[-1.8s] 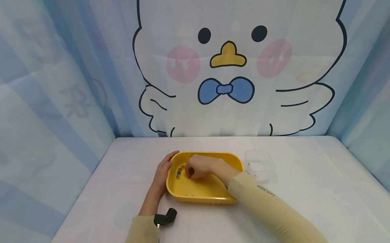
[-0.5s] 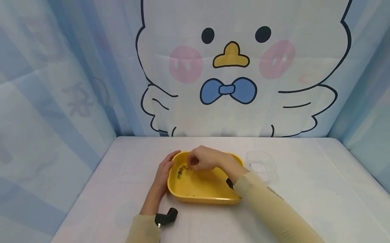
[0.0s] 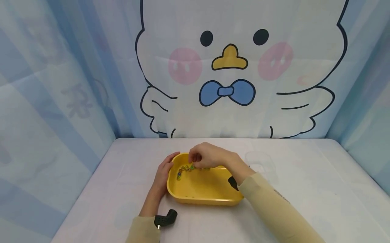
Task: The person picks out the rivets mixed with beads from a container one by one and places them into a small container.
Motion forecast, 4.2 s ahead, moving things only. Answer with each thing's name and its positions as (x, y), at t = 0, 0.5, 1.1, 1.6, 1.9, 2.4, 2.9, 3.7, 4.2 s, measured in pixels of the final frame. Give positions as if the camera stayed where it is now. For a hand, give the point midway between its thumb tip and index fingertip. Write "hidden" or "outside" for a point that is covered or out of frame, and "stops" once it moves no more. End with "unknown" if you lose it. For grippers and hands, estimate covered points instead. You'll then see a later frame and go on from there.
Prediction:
small metal rivet: (192, 163) (200, 159) (212, 154) (224, 152) (229, 151) (235, 155) (241, 155) (248, 156) (249, 159)
right hand: (194, 164) (201, 160) (214, 155) (224, 153) (229, 153) (235, 154) (242, 154) (249, 155) (252, 156)

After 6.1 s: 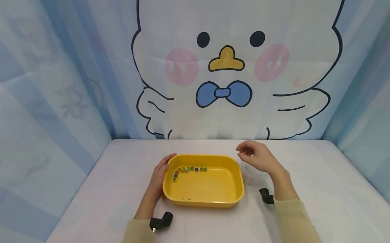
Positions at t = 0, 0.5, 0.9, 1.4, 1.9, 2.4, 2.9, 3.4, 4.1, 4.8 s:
right hand: (239, 153) (232, 149) (223, 147) (215, 145) (207, 147) (202, 150) (197, 153) (195, 157) (190, 164) (188, 169)

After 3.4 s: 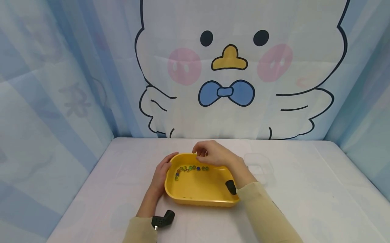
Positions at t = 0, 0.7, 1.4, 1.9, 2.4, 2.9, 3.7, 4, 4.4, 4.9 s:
right hand: (197, 156) (192, 163) (190, 168) (189, 172) (189, 173) (189, 173) (191, 167) (191, 167) (192, 168) (191, 173)

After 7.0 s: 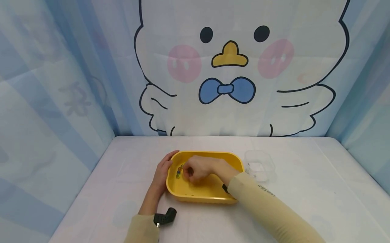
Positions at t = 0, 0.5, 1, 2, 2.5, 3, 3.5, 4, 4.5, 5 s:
small metal rivet: hidden (186, 173) (187, 169) (197, 157) (211, 151) (229, 149) (244, 152) (249, 156) hidden hidden
right hand: (191, 178) (188, 173) (189, 168) (198, 159) (213, 152) (229, 150) (245, 152) (250, 157) (250, 156) (246, 153)

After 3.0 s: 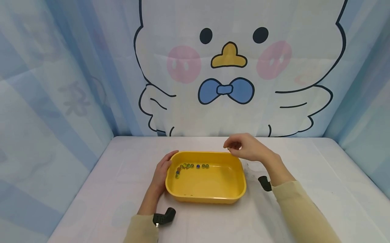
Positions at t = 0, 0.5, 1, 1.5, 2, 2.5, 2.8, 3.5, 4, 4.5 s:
small metal rivet: (228, 149) (243, 152) (248, 156) hidden hidden hidden hidden hidden hidden hidden
right hand: (228, 150) (244, 152) (249, 157) (249, 156) (245, 153) (238, 149) (233, 148) (217, 146) (208, 146) (198, 149)

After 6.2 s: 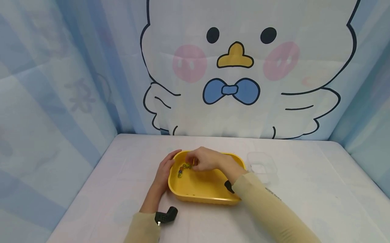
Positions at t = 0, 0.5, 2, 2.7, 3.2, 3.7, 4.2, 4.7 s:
small metal rivet: hidden hidden hidden hidden (191, 171) (191, 167) (193, 162) (199, 156)
right hand: (191, 166) (190, 168) (191, 176) (193, 176) (193, 171) (193, 166) (195, 162) (199, 157)

